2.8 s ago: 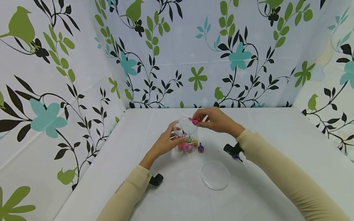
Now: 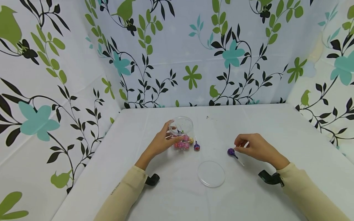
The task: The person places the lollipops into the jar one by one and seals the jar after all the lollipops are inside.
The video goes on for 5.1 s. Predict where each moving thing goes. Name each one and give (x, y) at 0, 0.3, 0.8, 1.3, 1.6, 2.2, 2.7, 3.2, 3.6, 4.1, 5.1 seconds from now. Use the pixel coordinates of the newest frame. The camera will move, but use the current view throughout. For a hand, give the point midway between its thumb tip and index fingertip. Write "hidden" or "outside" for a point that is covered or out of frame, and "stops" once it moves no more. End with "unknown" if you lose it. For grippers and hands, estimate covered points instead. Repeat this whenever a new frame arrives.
purple lollipop: (231, 152) (231, 152) (231, 152) (232, 152) (231, 152) (230, 145) (223, 132) (209, 122) (200, 121) (188, 121) hidden
right hand: (232, 148) (232, 150) (230, 154) (232, 152) (231, 152) (230, 146) (224, 134) (209, 123) (201, 121) (190, 121) (180, 120)

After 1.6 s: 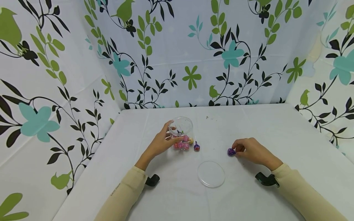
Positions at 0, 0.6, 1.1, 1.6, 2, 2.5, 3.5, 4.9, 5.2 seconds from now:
purple lollipop: (231, 152) (230, 145) (223, 132) (208, 122) (200, 121) (188, 122) hidden hidden hidden
right hand: (231, 152) (230, 146) (224, 134) (209, 123) (201, 121) (189, 122) (180, 121) (198, 146) (201, 145)

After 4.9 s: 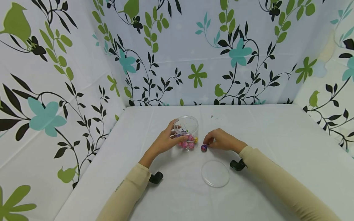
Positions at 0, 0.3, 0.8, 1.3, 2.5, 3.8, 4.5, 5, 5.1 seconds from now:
purple and red lollipop: (204, 148) (206, 145) (210, 133) (213, 126) (196, 118) hidden hidden hidden hidden
right hand: (203, 145) (206, 145) (212, 135) (214, 128) (197, 120) (193, 121) (208, 120) (210, 137) (210, 142)

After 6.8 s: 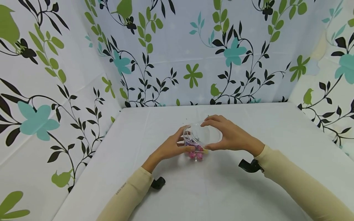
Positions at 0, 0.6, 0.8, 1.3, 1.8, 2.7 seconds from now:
clear plastic jar: (194, 143) (199, 148) (199, 148) (200, 149) (201, 150) (204, 152)
left hand: (190, 136) (195, 143) (196, 143) (196, 143) (197, 143) (201, 143)

